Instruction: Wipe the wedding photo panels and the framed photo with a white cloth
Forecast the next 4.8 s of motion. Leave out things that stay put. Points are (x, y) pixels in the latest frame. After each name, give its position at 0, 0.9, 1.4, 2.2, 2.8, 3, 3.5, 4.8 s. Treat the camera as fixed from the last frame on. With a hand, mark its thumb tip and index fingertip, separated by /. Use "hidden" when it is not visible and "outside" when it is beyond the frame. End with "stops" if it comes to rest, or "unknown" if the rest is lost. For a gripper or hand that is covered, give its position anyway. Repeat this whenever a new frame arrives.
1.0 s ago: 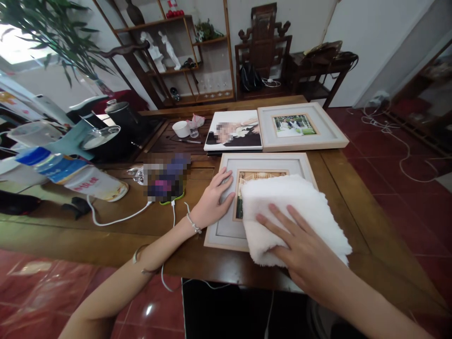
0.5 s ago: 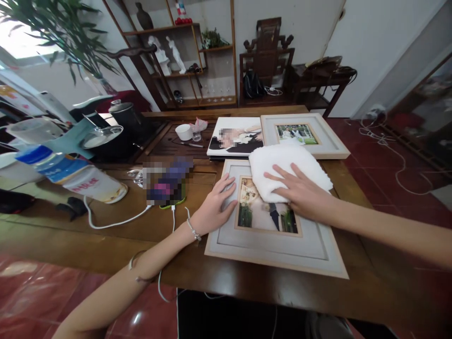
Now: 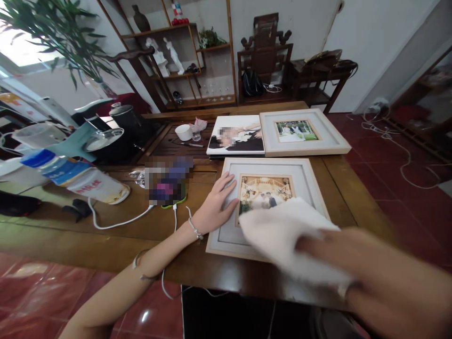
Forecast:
white cloth: (291, 237) (298, 221) (303, 166) (302, 176) (303, 245) (292, 199) (301, 201) (291, 239)
right hand: (334, 266)/(279, 244) (297, 258)/(273, 249) (296, 190)/(277, 179) (293, 202)/(274, 188) (300, 285)/(259, 264) (288, 231)/(265, 219) (291, 234)/(268, 222) (289, 281)/(258, 266)

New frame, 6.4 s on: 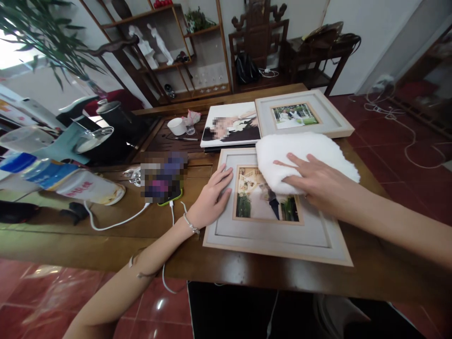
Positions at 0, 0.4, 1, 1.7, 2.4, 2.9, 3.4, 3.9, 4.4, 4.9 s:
white cloth: (304, 164) (314, 128) (310, 244) (298, 150) (289, 186) (287, 188) (284, 198) (289, 159) (288, 232) (282, 151)
right hand: (313, 184)/(281, 180) (319, 163)/(288, 163) (287, 290)/(265, 271) (295, 177)/(272, 168) (287, 221)/(261, 213) (286, 225)/(262, 214) (286, 234)/(257, 226) (293, 182)/(269, 183) (275, 274)/(254, 261) (280, 175)/(260, 170)

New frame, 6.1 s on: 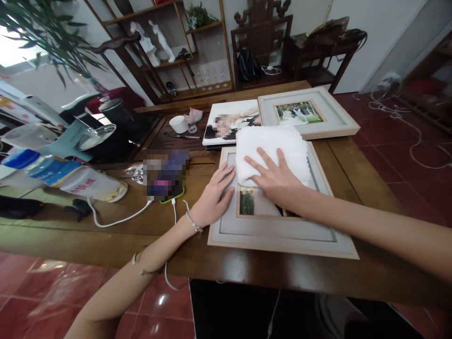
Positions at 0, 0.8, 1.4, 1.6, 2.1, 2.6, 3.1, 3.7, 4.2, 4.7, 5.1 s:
white cloth: (273, 156) (282, 165) (270, 161) (275, 183) (281, 168) (264, 157) (280, 154) (251, 149) (280, 156) (271, 215) (306, 194)
left hand: (235, 188)/(241, 170) (234, 188)/(242, 171) (235, 188)/(244, 170) (234, 188)/(244, 172) (234, 188)/(242, 171) (235, 187)/(245, 174) (235, 188)/(242, 171) (235, 188)/(242, 174) (232, 183)/(237, 164) (229, 183)/(234, 161) (238, 190)/(242, 171)
right hand: (263, 182)/(251, 178) (285, 185)/(258, 177) (270, 186)/(251, 183) (275, 216)/(252, 207) (278, 194)/(256, 186) (262, 179)/(241, 172) (280, 171)/(255, 165) (249, 167)/(233, 165) (274, 181)/(253, 173) (245, 247)/(244, 245) (290, 218)/(274, 217)

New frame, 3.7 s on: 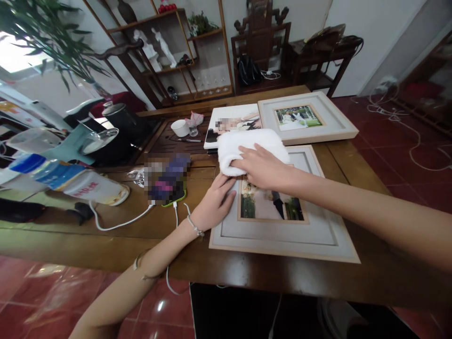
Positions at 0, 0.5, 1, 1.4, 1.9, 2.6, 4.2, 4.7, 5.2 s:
white cloth: (251, 153) (279, 160) (271, 218) (305, 197) (313, 133) (318, 198) (298, 149) (298, 158) (302, 178)
left hand: (236, 191)/(243, 177) (233, 187)/(238, 168) (230, 187)/(235, 165) (239, 193)/(243, 174) stops
right hand: (249, 170)/(233, 168) (274, 184)/(254, 176) (247, 250)/(245, 248) (290, 220)/(275, 220) (313, 153)/(295, 154) (308, 231)/(283, 225) (312, 170)/(284, 162) (300, 180)/(274, 175) unknown

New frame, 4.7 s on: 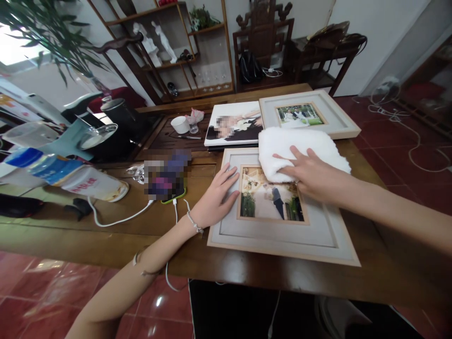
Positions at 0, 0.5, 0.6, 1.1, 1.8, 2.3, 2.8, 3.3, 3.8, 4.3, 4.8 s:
white cloth: (300, 156) (305, 177) (306, 182) (302, 139) (299, 225) (291, 148) (312, 216) (301, 187) (293, 158) (295, 245) (292, 162)

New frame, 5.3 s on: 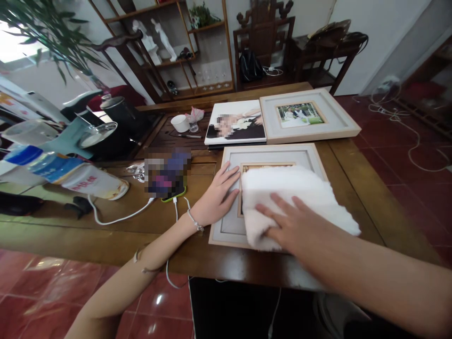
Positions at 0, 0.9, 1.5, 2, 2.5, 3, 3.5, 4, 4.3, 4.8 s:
white cloth: (294, 207) (290, 159) (275, 223) (292, 129) (254, 158) (301, 159) (327, 125) (312, 177) (311, 207) (302, 160)
right hand: (275, 238)/(263, 234) (284, 184)/(266, 177) (268, 259)/(260, 255) (314, 156)/(283, 138) (270, 179)/(244, 176) (318, 177)/(283, 176) (324, 154)/(300, 153) (305, 202)/(281, 196) (310, 237)/(272, 227) (300, 186)/(274, 172)

